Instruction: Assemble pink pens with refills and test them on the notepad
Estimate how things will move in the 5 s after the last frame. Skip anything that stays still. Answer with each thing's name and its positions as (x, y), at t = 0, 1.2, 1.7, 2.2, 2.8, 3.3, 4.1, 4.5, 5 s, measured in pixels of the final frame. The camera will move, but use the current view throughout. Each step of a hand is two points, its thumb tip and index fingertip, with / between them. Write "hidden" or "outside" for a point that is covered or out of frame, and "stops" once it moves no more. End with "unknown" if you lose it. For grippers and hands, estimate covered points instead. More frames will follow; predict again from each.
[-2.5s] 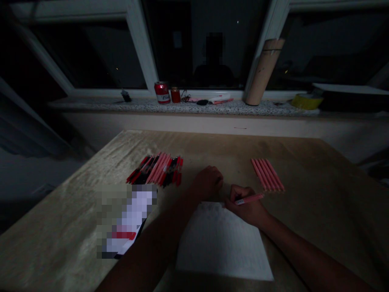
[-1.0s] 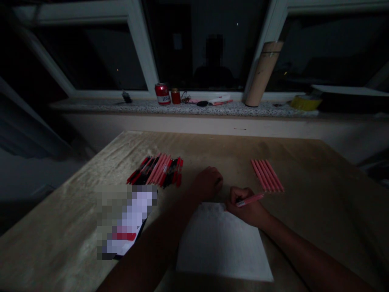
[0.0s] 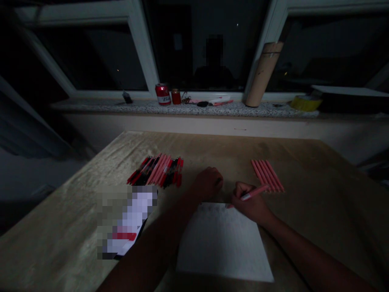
pink pen: (248, 195) (235, 174) (235, 173) (236, 172) (236, 172) (236, 172) (236, 172) (235, 171) (224, 170)
left hand: (222, 183)/(221, 183) (221, 177)/(222, 173) (221, 176)/(221, 172) (223, 176)/(223, 173) (223, 176)/(224, 173) (223, 176)/(223, 173) (222, 176)/(223, 174) (221, 175)/(221, 172) (210, 163)/(210, 165)
right hand: (229, 198)/(241, 201) (260, 166)/(243, 174) (258, 165)/(243, 170) (258, 167)/(248, 169) (257, 167)/(248, 170) (257, 167)/(249, 170) (259, 167)/(249, 169) (257, 167)/(247, 168) (242, 177)/(239, 174)

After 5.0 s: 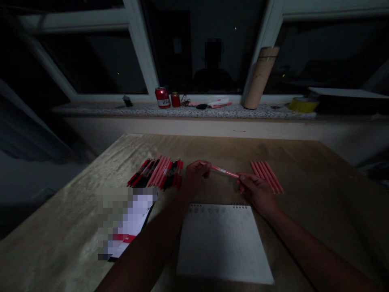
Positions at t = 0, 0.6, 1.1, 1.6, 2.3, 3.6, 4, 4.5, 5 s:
pink pen: (223, 171) (216, 176) (220, 179) (237, 172) (279, 172) (276, 175) stops
left hand: (209, 165)/(209, 167) (208, 163)/(204, 170) (218, 167)/(213, 175) (225, 177)/(220, 180) stops
right hand: (241, 178)/(238, 176) (228, 188)/(225, 189) (225, 187)/(223, 187) (238, 178)/(237, 177) (280, 172)/(279, 176) stops

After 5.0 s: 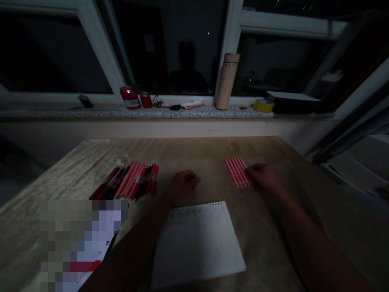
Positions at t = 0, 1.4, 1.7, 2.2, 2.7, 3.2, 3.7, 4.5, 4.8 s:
pink pen: hidden hidden hidden hidden hidden (144, 172) (181, 176) (194, 175) (194, 177)
left hand: (199, 179)/(195, 183) (201, 182)/(197, 185) (199, 187)/(196, 188) (166, 174)/(165, 173) (143, 168)/(140, 174) (145, 169)/(142, 173) (184, 174)/(181, 179) (196, 173)/(194, 174) (197, 176)/(194, 176)
right hand: (248, 168)/(249, 171) (232, 167)/(232, 173) (210, 167)/(209, 171) (195, 178)/(196, 184) (193, 179)/(195, 184) (193, 179)/(195, 184) (193, 174)/(193, 180) (195, 169)/(195, 173) (195, 170)/(194, 169)

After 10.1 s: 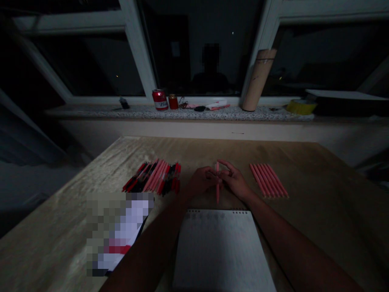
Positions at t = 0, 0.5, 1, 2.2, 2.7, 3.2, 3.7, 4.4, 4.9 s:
pink pen: (218, 182) (217, 181) (224, 168) (217, 174) stops
left hand: (223, 181)/(218, 178) (223, 180)/(220, 174) (217, 173)/(216, 177) (212, 176)/(209, 177) (209, 172)/(205, 176) stops
right hand: (218, 173)/(217, 162) (219, 172)/(219, 167) (228, 165)/(232, 166) (221, 177)/(219, 177) stops

